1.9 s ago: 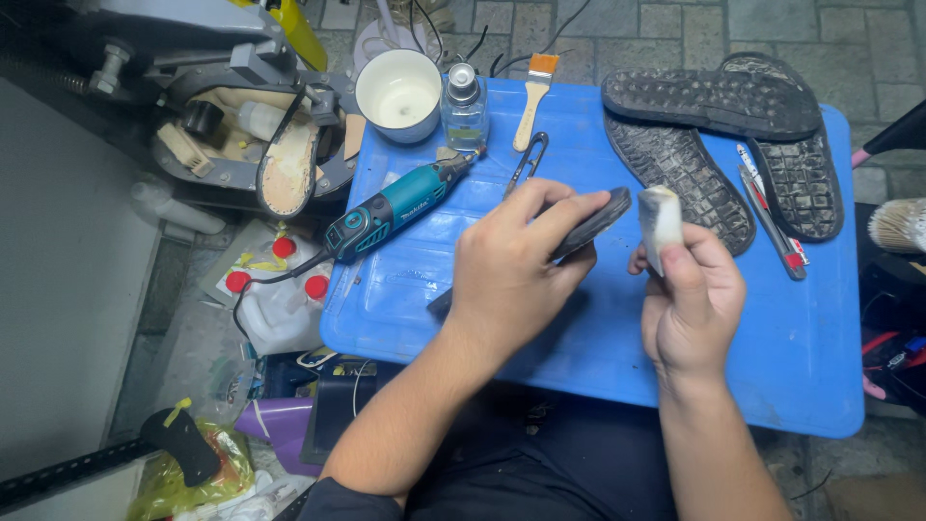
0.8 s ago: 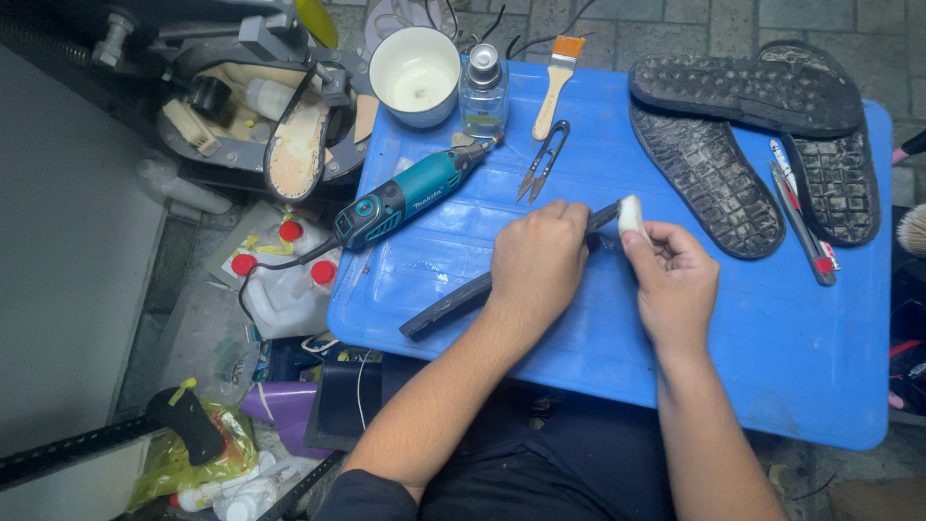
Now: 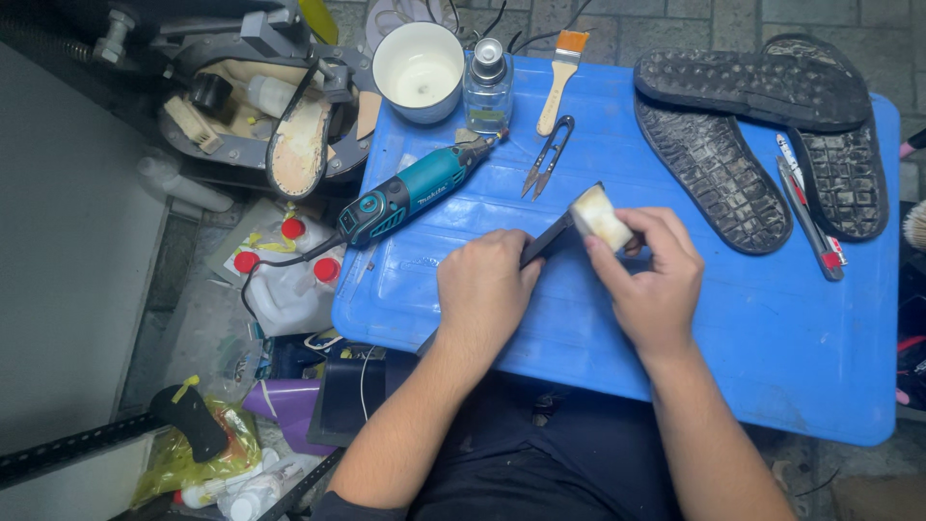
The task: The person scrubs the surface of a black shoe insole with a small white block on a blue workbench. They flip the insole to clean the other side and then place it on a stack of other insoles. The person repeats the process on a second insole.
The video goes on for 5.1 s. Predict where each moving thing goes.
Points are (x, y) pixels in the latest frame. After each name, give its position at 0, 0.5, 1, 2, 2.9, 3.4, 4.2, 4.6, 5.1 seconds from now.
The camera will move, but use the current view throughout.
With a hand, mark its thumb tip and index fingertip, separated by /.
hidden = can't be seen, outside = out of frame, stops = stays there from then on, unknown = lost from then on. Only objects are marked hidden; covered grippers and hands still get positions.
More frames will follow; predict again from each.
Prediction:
small white block: (600, 220) (593, 214) (528, 218) (520, 211) (540, 194) (514, 241) (540, 281) (540, 277) (585, 245)
black shoe insole: (518, 262) (536, 249) (514, 248) (510, 259) (515, 252) (516, 248) (524, 241) stops
left hand: (541, 264)/(526, 250) (549, 255)/(514, 208) (501, 317)/(464, 255) (500, 319)/(463, 258) (511, 324)/(461, 255) (511, 323)/(461, 254) (514, 320)/(461, 255) (514, 319)/(461, 254) (520, 330)/(462, 251)
right hand: (592, 241)/(617, 215) (586, 232)/(607, 209) (528, 240)/(539, 215) (541, 218)/(519, 195) (552, 213)/(548, 187) (528, 263)/(527, 234) (539, 298)/(552, 278) (544, 297)/(551, 275) (585, 263)/(596, 240)

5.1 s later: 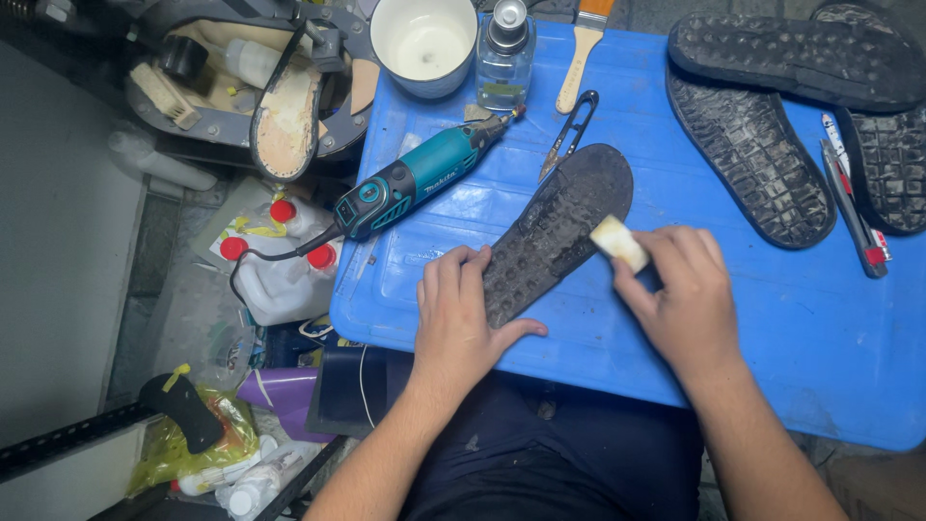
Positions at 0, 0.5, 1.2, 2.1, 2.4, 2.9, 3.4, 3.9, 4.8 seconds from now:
small white block: (619, 243) (620, 231) (578, 178) (632, 165) (609, 246) (630, 245) (513, 259) (487, 295) (540, 322)
left hand: (546, 332)/(484, 248) (555, 334)/(485, 249) (545, 305)/(485, 249) (544, 301)/(486, 249) (540, 299)/(486, 249) (512, 360)/(454, 251) (515, 368)/(454, 259) (520, 364)/(452, 251) (502, 265)/(484, 246)
right hand: (619, 263)/(632, 239) (619, 250)/(635, 228) (587, 205)/(596, 179) (630, 188)/(649, 171) (606, 272)/(621, 245) (624, 264)/(645, 236) (517, 287)/(525, 256) (509, 318)/(498, 283) (555, 342)/(544, 301)

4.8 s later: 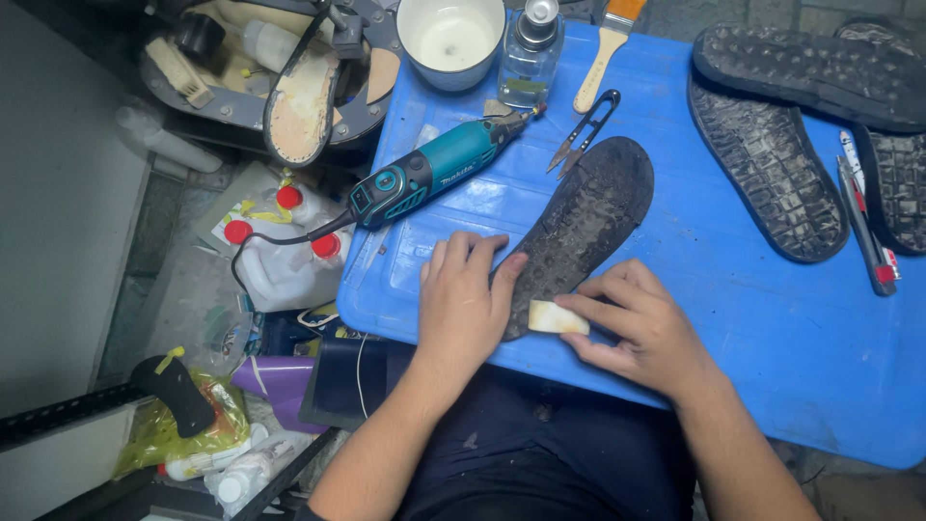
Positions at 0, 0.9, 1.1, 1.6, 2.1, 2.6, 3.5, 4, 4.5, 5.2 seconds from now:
small white block: (557, 318) (843, 238) (855, 237) outside outside (893, 242) (658, 215) (686, 198) (635, 290) (624, 275)
black shoe insole: (576, 236) (583, 233) (590, 224) (645, 238) (916, 179) (879, 171) stops
left hand: (523, 260)/(504, 240) (641, 273)/(577, 164) (630, 305)/(551, 182) (663, 318)/(616, 176) (858, 238)/outside (581, 236)/(584, 206) (467, 277)/(458, 256) stops
right hand: (571, 339)/(563, 298) (841, 255)/(864, 238) (847, 257)/(873, 236) outside outside (888, 263)/(916, 242) (659, 239)/(677, 222) (689, 220)/(706, 198) (643, 312)/(649, 280) (646, 292)/(638, 260)

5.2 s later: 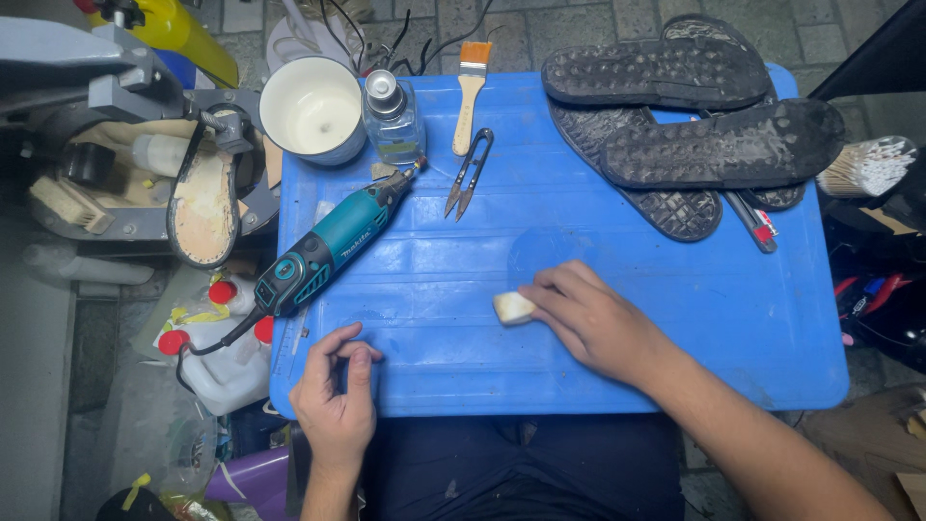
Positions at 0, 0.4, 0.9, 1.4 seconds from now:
small white block: (515, 307) (619, 252) (790, 214) (803, 211)
left hand: (364, 348)/(353, 327) (384, 341)/(373, 319) (562, 158)/(548, 122) (653, 192)/(699, 84)
right hand: (539, 318)/(524, 289) (633, 275)/(637, 245) (800, 233)/(788, 216) (815, 229)/(801, 213)

